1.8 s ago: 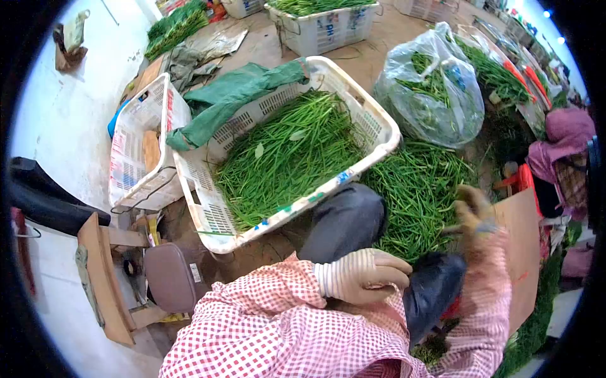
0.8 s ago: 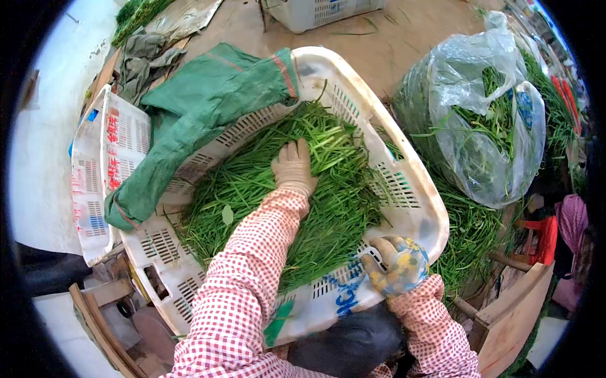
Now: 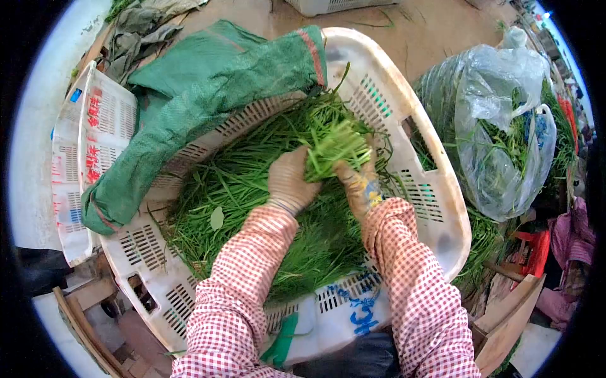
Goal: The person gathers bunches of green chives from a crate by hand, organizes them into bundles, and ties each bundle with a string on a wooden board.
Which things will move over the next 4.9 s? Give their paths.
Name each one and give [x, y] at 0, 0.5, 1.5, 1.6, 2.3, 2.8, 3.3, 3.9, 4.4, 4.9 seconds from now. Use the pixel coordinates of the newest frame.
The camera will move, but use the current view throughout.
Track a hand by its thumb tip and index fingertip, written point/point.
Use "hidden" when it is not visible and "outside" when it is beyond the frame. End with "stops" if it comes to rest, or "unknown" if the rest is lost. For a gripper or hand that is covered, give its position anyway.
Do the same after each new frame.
small bunch of green chives: [317, 175] [329, 200] [337, 273] [378, 292] [517, 365] outside hidden outside [496, 368] outside
left hand: [316, 182]/[305, 151] [329, 175]/[323, 151] [310, 207]/[303, 155] [306, 213]/[305, 157] unknown
right hand: [332, 159]/[364, 136] [354, 162]/[368, 160] [382, 240]/[392, 217] [448, 267]/[455, 238] unknown

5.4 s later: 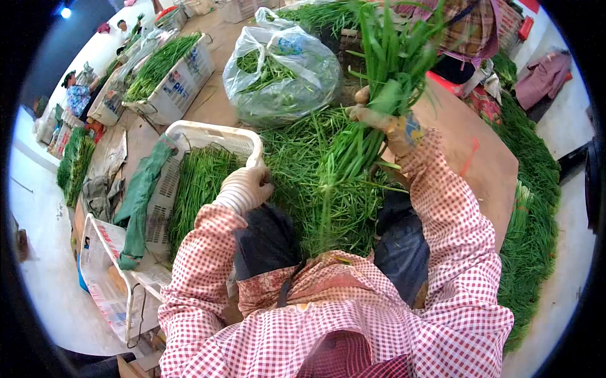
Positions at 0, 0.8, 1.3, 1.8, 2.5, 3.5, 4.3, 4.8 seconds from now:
small bunch of green chives: [379, 109] [309, 191] [319, 250] [304, 254] [303, 243] [307, 239] [307, 240] [299, 241]
left hand: [274, 195]/[267, 179] [317, 209]/[328, 191] [312, 296]/[325, 269] [299, 294]/[311, 272] [303, 276]/[300, 256] [299, 266]/[304, 253] [296, 263]/[303, 257] [293, 279]/[302, 260]
right hand: [361, 106]/[359, 94] [327, 262]/[322, 240] [364, 171]/[349, 175] [407, 119]/[398, 126] [325, 230]/[330, 212] [320, 208]/[307, 205] [322, 204]/[308, 203] [335, 165]/[334, 167]

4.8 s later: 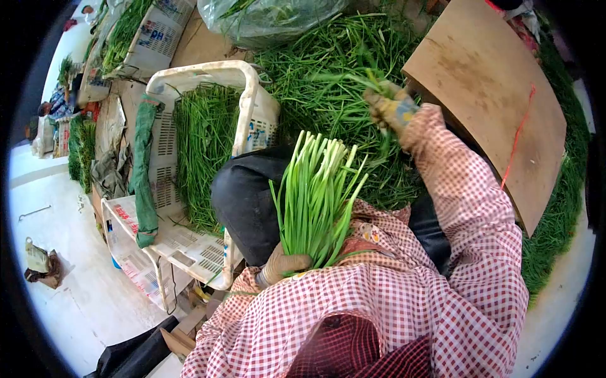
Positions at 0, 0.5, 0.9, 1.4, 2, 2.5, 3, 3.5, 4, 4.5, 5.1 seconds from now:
small bunch of green chives: [314, 208] [313, 216] [290, 217] [343, 213] [345, 244] [408, 148] [325, 124] [258, 176] [243, 129] hidden [461, 66]
left hand: [308, 263]/[320, 228] [312, 272]/[320, 232] [302, 275]/[303, 240] [335, 268]/[326, 223] [346, 202]/[358, 188] [257, 177]/[267, 163] [342, 217]/[431, 196] [294, 183]/[314, 142] [281, 150]/[290, 100] [533, 93]/[518, 37] [478, 85]/[477, 72]
right hand: [358, 97]/[357, 97] [353, 159]/[347, 139] [372, 165]/[374, 148] [422, 196]/[369, 119] [393, 183]/[399, 159] [548, 72]/[532, 66] [503, 85]/[477, 35] [307, 314]/[292, 308] [392, 199]/[388, 158] unknown

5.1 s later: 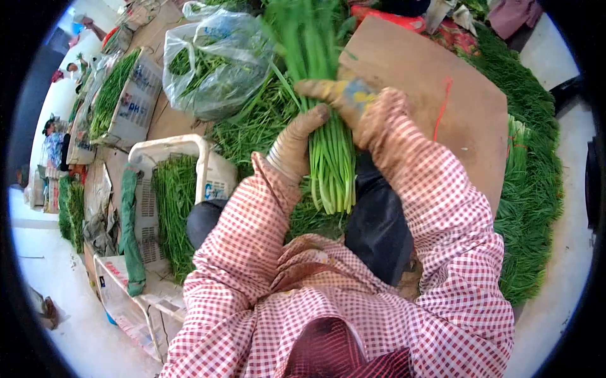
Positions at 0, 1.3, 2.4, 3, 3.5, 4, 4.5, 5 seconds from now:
small bunch of green chives: [320, 99] [213, 158] [248, 164] [361, 172] [334, 32] [409, 103] [416, 94] [416, 94]
left hand: [319, 110]/[337, 97] [215, 163]/[214, 148] [258, 184]/[266, 165] [187, 168]/[191, 162] [208, 171]/[210, 162] [216, 173]/[214, 166] [170, 255]/[166, 253] [175, 210]/[159, 206]
right hand: [309, 82]/[308, 85] [268, 234]/[265, 219] [311, 200]/[280, 162] [399, 162]/[366, 144] [428, 73]/[410, 36] [474, 145]/[472, 121] [455, 91]/[460, 67] [191, 186]/[189, 178]

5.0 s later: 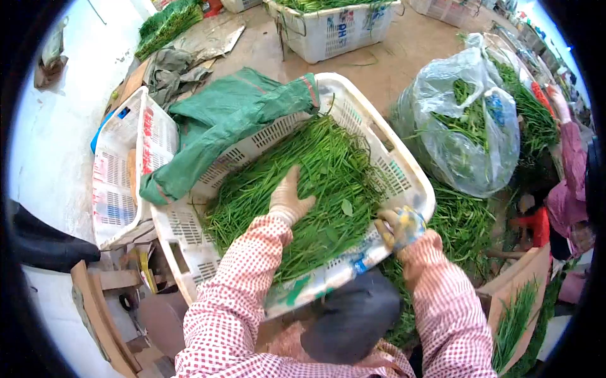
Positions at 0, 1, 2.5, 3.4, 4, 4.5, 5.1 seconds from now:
thick bunch of green chives: hidden hidden [307, 173] [333, 176] [317, 177] [315, 181] [314, 182]
left hand: [313, 198]/[296, 168] [314, 178]/[298, 147] [325, 208]/[322, 183] [349, 181]/[346, 143] [324, 166]/[312, 147] [319, 167]/[308, 144] [321, 177]/[310, 149]
right hand: [380, 226]/[384, 213] [382, 222]/[383, 206] [359, 153]/[366, 162] [347, 156]/[350, 154] [315, 168]/[333, 151] [350, 166]/[350, 164] [359, 144]/[350, 146]

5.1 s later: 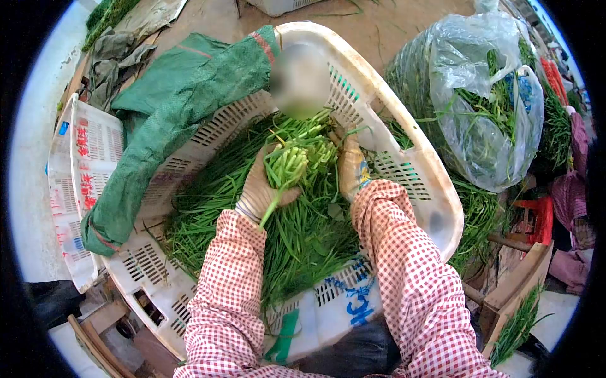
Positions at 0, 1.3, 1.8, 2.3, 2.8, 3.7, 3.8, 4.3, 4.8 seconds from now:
thick bunch of green chives: [289, 198] [298, 218] [305, 317] [463, 282] outside outside outside hidden hidden
left hand: [300, 192]/[279, 146] [314, 174]/[325, 154] [322, 216]/[338, 169] [285, 201]/[286, 182] outside outside outside/[484, 377] unknown
right hand: [352, 129]/[336, 128] [291, 190]/[298, 163] [320, 332]/[321, 317] [554, 272]/[567, 246] unknown

